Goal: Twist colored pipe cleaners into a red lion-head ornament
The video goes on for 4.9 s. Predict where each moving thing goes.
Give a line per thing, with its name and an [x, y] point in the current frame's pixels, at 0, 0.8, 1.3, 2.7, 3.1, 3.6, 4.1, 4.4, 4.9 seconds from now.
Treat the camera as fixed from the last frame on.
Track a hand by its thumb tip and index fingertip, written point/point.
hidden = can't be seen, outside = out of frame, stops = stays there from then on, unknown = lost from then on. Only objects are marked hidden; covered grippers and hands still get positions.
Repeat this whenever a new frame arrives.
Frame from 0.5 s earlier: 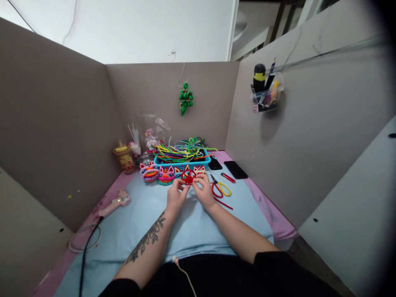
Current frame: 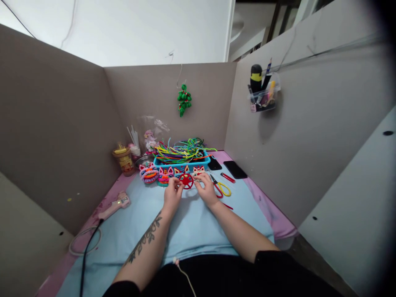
red pipe-cleaner wheel frame: [186, 181] [185, 188] [182, 188] [185, 180] [189, 184] [187, 182] [190, 190] [189, 186] [183, 184]
left hand: [183, 185]/[179, 183] [176, 183]/[175, 181] [179, 187]/[175, 183] [183, 182]/[178, 178] [188, 186]/[184, 180] [185, 186]/[181, 181] [182, 188]/[187, 182] [188, 190]/[189, 183] [184, 187]/[182, 184]
right hand: [195, 183]/[192, 180] [192, 188]/[189, 187] [193, 188]/[190, 188] [192, 187]/[189, 187] [195, 183]/[193, 181] [194, 184]/[192, 179] [194, 185]/[191, 185] [193, 186]/[190, 185] [196, 185]/[192, 179]

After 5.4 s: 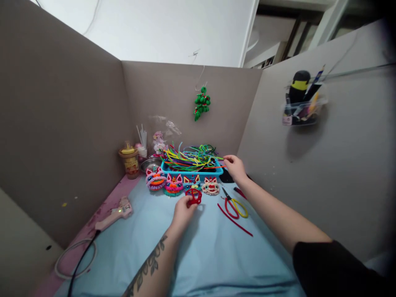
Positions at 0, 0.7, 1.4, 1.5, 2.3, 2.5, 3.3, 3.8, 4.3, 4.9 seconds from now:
red pipe-cleaner wheel frame: [194, 196] [207, 206] [209, 209] [209, 209] [209, 210] [208, 209] [209, 210] [210, 211] [208, 210] [200, 199]
purple pipe cleaner: hidden hidden hidden hidden hidden hidden [180, 153] [189, 141] [187, 118] [234, 179]
left hand: [196, 205]/[196, 202] [207, 219]/[208, 218] [210, 220]/[212, 220] [210, 221]/[212, 220] [210, 222]/[212, 222] [210, 222]/[212, 222] [212, 222]/[213, 222] [213, 223]/[212, 223] [211, 221]/[210, 221] [204, 203]/[200, 200]
right hand: [224, 161]/[222, 159] [182, 161]/[180, 161] [184, 153]/[184, 154] [186, 152]/[185, 153] [179, 163]/[178, 162] [177, 162]/[177, 161] [181, 155]/[180, 155] [189, 149]/[189, 148] [193, 113]/[192, 115] [213, 187]/[208, 187]

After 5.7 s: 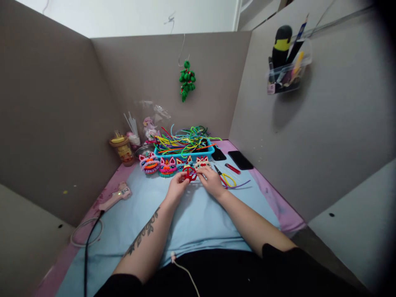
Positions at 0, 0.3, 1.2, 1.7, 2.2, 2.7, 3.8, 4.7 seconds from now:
left hand: [191, 179]/[189, 174] [190, 180]/[190, 174] [192, 182]/[190, 175] [193, 181]/[191, 178] stops
right hand: [199, 174]/[195, 174] [199, 175]/[195, 175] [199, 177]/[196, 178] [198, 178]/[194, 179] [196, 179]/[193, 179] stops

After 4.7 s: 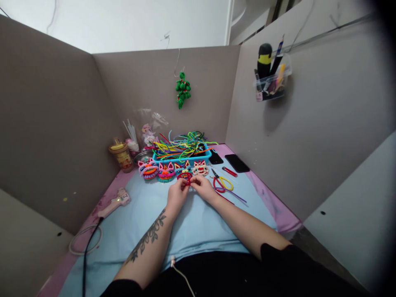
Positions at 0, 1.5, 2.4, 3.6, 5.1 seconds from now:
left hand: [188, 186]/[189, 185] [187, 186]/[189, 185] [187, 187]/[188, 184] [188, 186]/[189, 183] [190, 183]/[182, 174]
right hand: [192, 184]/[191, 183] [192, 183]/[190, 186] [193, 183]/[191, 186] [192, 183]/[189, 184] [195, 176]/[197, 179]

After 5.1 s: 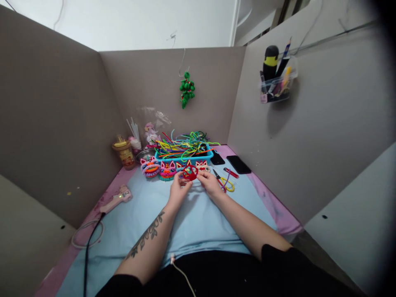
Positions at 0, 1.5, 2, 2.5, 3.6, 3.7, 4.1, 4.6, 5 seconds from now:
red pipe-cleaner wheel frame: [189, 173] [191, 184] [191, 184] [184, 180] [193, 187] [194, 188] [195, 187] [197, 190] [194, 185]
purple pipe cleaner: [219, 186] [214, 173] [214, 174] [209, 168] [211, 173] [211, 173] [212, 174] [213, 177] [213, 181]
left hand: [191, 182]/[184, 173] [193, 186]/[191, 178] [194, 186]/[192, 179] [189, 180]/[183, 174] [193, 186]/[191, 179] [194, 186]/[192, 179] [196, 188]/[194, 180] [199, 194]/[198, 184] [197, 190]/[194, 181]
right hand: [197, 176]/[198, 178] [198, 180]/[194, 180] [197, 180]/[194, 180] [209, 170]/[208, 164] [208, 170]/[206, 168] [209, 169]/[206, 168] [201, 178]/[203, 178] [201, 180]/[202, 179] [199, 184]/[200, 184]

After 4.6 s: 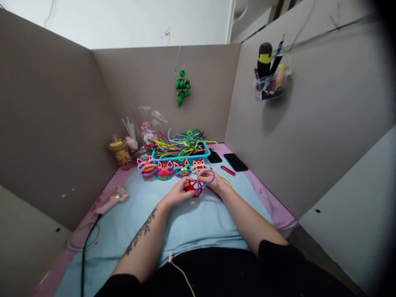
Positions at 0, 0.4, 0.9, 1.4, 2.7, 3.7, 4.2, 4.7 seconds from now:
red pipe-cleaner wheel frame: [194, 188] [191, 184] [188, 182] [190, 183] [190, 182] [190, 182] [187, 180] [182, 177]
purple pipe cleaner: [210, 175] [210, 179] [205, 173] [203, 174] [199, 173] [198, 179] [195, 175] [191, 172]
left hand: [196, 192]/[195, 183] [194, 188]/[191, 179] [191, 184]/[187, 177] [192, 185]/[188, 178] [192, 184]/[188, 178] [193, 185]/[189, 178] [190, 182]/[185, 176] [187, 178]/[180, 173]
right hand: [197, 178]/[199, 177] [195, 183]/[196, 182] [200, 176]/[197, 168] [198, 178]/[198, 172] [200, 172]/[201, 171] [196, 177]/[196, 174] [197, 177]/[194, 170] [198, 178]/[196, 170]

